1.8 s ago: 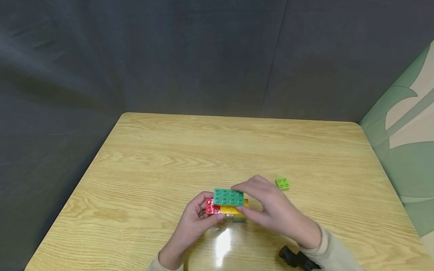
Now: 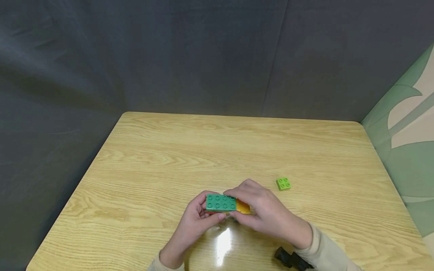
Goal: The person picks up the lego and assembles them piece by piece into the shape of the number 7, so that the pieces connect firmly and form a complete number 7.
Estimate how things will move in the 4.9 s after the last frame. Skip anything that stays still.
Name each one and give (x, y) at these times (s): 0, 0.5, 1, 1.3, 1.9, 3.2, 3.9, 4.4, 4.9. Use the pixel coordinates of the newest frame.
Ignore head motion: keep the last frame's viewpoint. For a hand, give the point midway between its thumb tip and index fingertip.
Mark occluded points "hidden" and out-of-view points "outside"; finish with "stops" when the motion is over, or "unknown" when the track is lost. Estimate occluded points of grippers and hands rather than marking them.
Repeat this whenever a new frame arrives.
left hand: (228, 208) (229, 209) (222, 199) stops
right hand: (231, 206) (231, 205) (232, 205) (232, 206) (232, 207) (232, 207) (249, 193) (259, 190) (272, 185)

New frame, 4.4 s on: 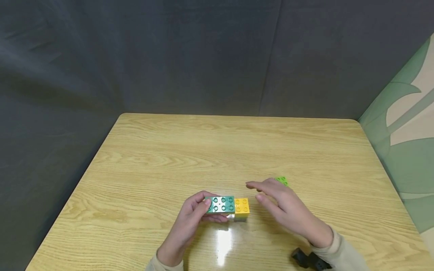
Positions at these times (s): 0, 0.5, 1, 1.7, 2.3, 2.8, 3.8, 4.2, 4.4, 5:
lime green 2x2 lego brick: (282, 181) (282, 181) (282, 181) (281, 182) (282, 182) (282, 182) (277, 184) (274, 185) (272, 186) (267, 192)
right hand: (257, 190) (269, 184) (278, 183) (284, 181) (284, 181) (285, 182) (281, 185) (278, 185) (275, 186) (269, 193)

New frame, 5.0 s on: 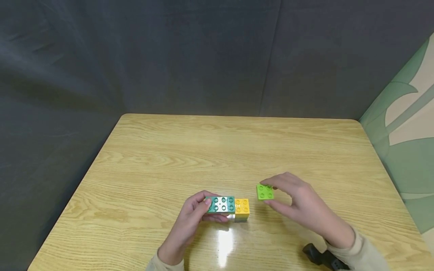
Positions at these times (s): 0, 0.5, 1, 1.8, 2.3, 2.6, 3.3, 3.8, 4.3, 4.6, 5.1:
lime green 2x2 lego brick: (265, 192) (260, 195) (255, 197) (246, 201) (244, 202) stops
right hand: (268, 193) (262, 197) (258, 200) (248, 204) (247, 205) stops

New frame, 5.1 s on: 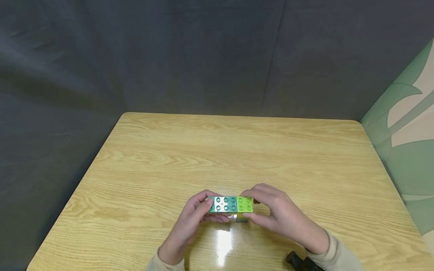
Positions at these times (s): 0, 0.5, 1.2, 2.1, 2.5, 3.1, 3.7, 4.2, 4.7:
dark green 2x4 lego brick: (222, 204) (222, 204) (224, 199) (228, 189) (228, 182) (229, 175) (230, 170) (231, 169) hidden
lime green 2x2 lego brick: (245, 204) (245, 204) (247, 200) (249, 189) (249, 183) (249, 175) (248, 170) (249, 169) hidden
red, yellow, green and blue lego assembly: (240, 215) (240, 215) (242, 213) (245, 205) (246, 200) (247, 194) (248, 191) (248, 189) hidden
left hand: (223, 201) (222, 199) (218, 195) (215, 192) (215, 188) (217, 182) (220, 178) (222, 176) unknown
right hand: (247, 207) (247, 207) (249, 203) (252, 192) (253, 183) (257, 175) (258, 170) (261, 168) unknown

